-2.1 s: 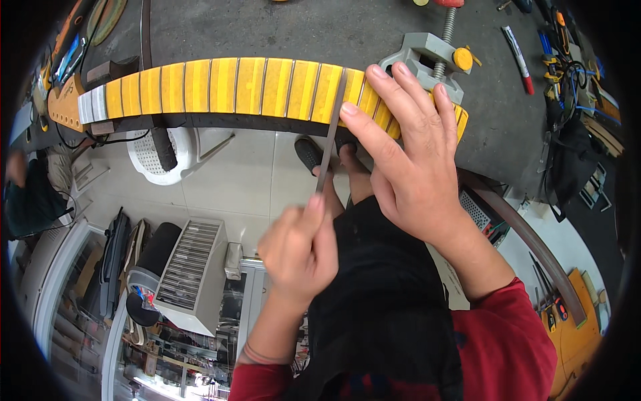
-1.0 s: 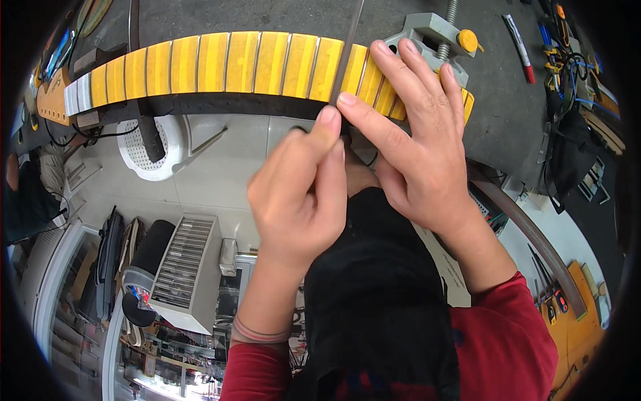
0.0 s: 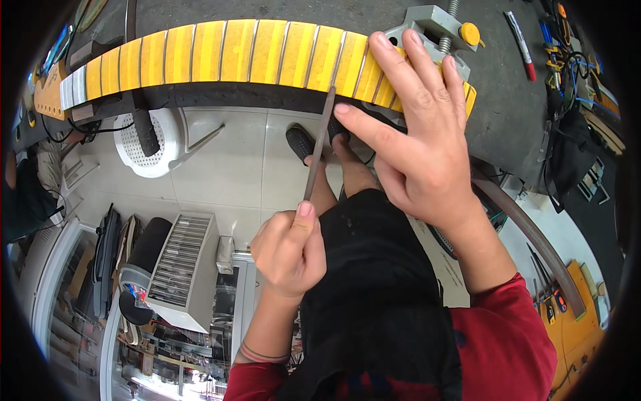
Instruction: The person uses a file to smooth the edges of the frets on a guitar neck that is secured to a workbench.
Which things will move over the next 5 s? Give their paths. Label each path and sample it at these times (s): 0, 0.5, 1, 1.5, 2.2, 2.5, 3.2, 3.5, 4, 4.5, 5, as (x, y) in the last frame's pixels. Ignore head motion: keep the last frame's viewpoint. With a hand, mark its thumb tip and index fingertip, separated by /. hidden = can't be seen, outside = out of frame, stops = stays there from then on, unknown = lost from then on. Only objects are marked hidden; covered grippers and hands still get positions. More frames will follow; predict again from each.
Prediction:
slim metal fret file: (317, 153) (339, 56) (334, 79) (318, 155) (339, 79) (344, 49) (317, 147) (346, 38) (327, 116) (310, 167) (344, 45)
left hand: (309, 202)/(314, 187) (314, 157)/(320, 128) (315, 162)/(319, 132) (307, 212)/(309, 195) (316, 172)/(323, 147) (321, 144)/(329, 113) (304, 215)/(294, 184) (328, 152)/(321, 114) (317, 188)/(316, 163) (306, 224)/(304, 207) (320, 158)/(317, 124)
right hand: (401, 134)/(345, 105) (398, 132)/(335, 100) (401, 108)/(344, 93) (404, 129)/(341, 99) (404, 120)/(348, 91) (399, 125)/(339, 95) (411, 111)/(352, 95) (399, 128)/(338, 96) (401, 109)/(345, 94) (403, 104)/(344, 95) (397, 129)/(339, 97)

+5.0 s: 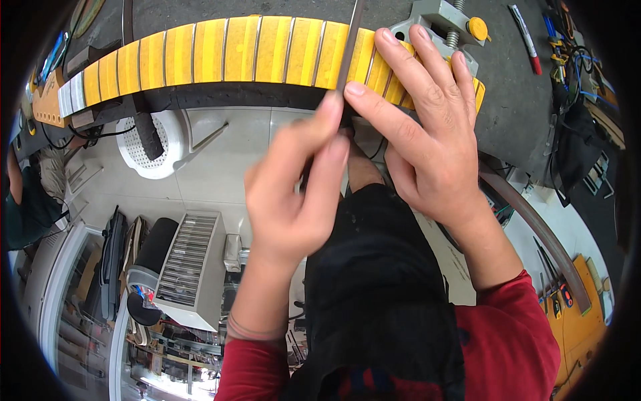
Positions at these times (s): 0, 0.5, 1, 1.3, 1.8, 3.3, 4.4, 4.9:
slim metal fret file: (352, 40) (352, 31) (337, 112) (347, 47) (345, 97) (355, 32) (326, 137) (346, 42)
left hand: (329, 156)/(326, 122) (331, 160)/(330, 121) (323, 198)/(324, 167) (335, 158)/(338, 115) (333, 187)/(336, 150) (339, 148)/(334, 111) (318, 204)/(317, 179) (331, 160)/(330, 122)
right hand: (407, 126)/(348, 94) (390, 125)/(348, 89) (388, 132)/(354, 98) (387, 134)/(349, 100) (399, 130)/(355, 92) (409, 123)/(351, 80) (410, 119)/(347, 77) (396, 121)/(346, 82)

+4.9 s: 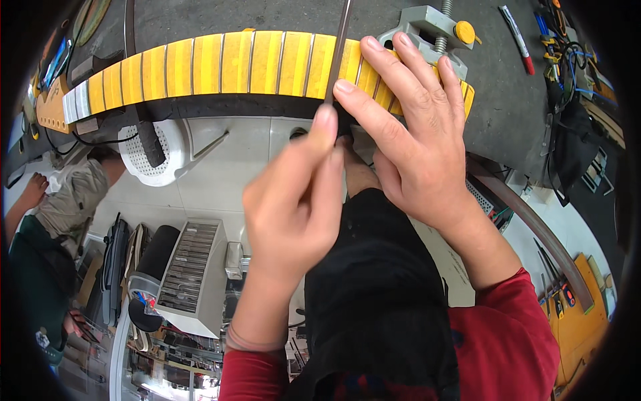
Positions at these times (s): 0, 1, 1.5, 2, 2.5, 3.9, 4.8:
slim metal fret file: (339, 52) (319, 122) (337, 104) (336, 40) (341, 78) (336, 100) (326, 153)
left hand: (327, 167)/(325, 129) (312, 205)/(302, 176) (324, 192)/(324, 163) (327, 150)/(324, 99) (329, 181)/(334, 135) (318, 185)/(322, 151) (310, 219)/(318, 195)
right hand: (389, 127)/(338, 91) (383, 133)/(349, 100) (382, 133)/(349, 99) (382, 132)/(349, 93) (384, 132)/(349, 94) (385, 128)/(346, 92) (396, 136)/(342, 107)

